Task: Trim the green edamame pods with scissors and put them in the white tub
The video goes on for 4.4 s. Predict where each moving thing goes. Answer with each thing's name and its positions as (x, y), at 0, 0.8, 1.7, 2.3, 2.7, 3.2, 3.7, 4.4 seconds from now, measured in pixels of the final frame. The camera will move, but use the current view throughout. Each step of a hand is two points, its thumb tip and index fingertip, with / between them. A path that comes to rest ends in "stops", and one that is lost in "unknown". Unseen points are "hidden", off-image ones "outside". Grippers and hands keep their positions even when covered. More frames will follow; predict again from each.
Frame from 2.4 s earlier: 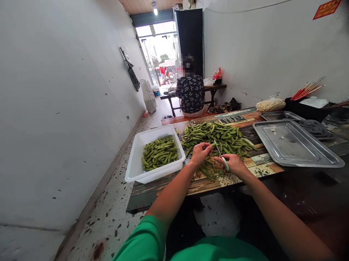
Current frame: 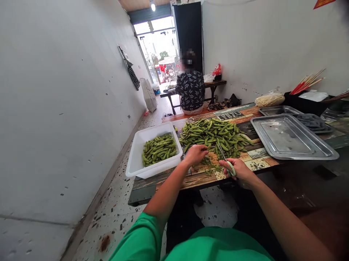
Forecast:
scissors with pale green handles: (226, 161) (224, 159) (226, 156) (232, 155) (230, 156) (228, 156) (224, 155) (222, 154)
handful of green edamame pods: (204, 152) (208, 150) (209, 146) hidden hidden hidden hidden hidden
handful of green edamame pods: hidden hidden hidden hidden hidden (202, 141) (207, 145) (209, 144)
left hand: (208, 153)/(209, 152) (213, 154)/(213, 152) (212, 140)/(207, 145) (164, 129)/(159, 126) (210, 145)/(212, 140) (206, 142)/(208, 139) (212, 143)/(209, 149) (214, 142)/(212, 145)
right hand: (218, 162)/(221, 166) (217, 162)/(229, 168) (216, 155)/(220, 160) (224, 153)/(225, 159) (222, 155)/(226, 162) (219, 157)/(224, 162) (214, 155)/(220, 162) (213, 154)/(219, 160)

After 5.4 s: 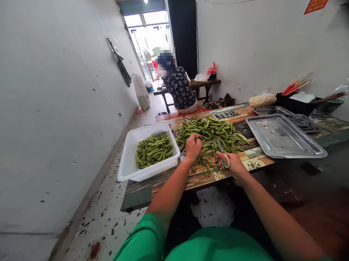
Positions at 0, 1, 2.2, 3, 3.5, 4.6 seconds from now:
handful of green edamame pods: (197, 138) (207, 146) (193, 139) (206, 146) (205, 146) (191, 136)
left hand: (201, 141)/(202, 140) (214, 148)/(212, 149) (196, 140)/(197, 139) (212, 148)/(209, 149) (214, 148)/(208, 148) (188, 132)/(184, 134)
right hand: (215, 152)/(217, 159) (212, 158)/(221, 165) (216, 154)/(218, 161) (212, 157)/(216, 163) (213, 157)/(220, 164) (213, 157)/(216, 164)

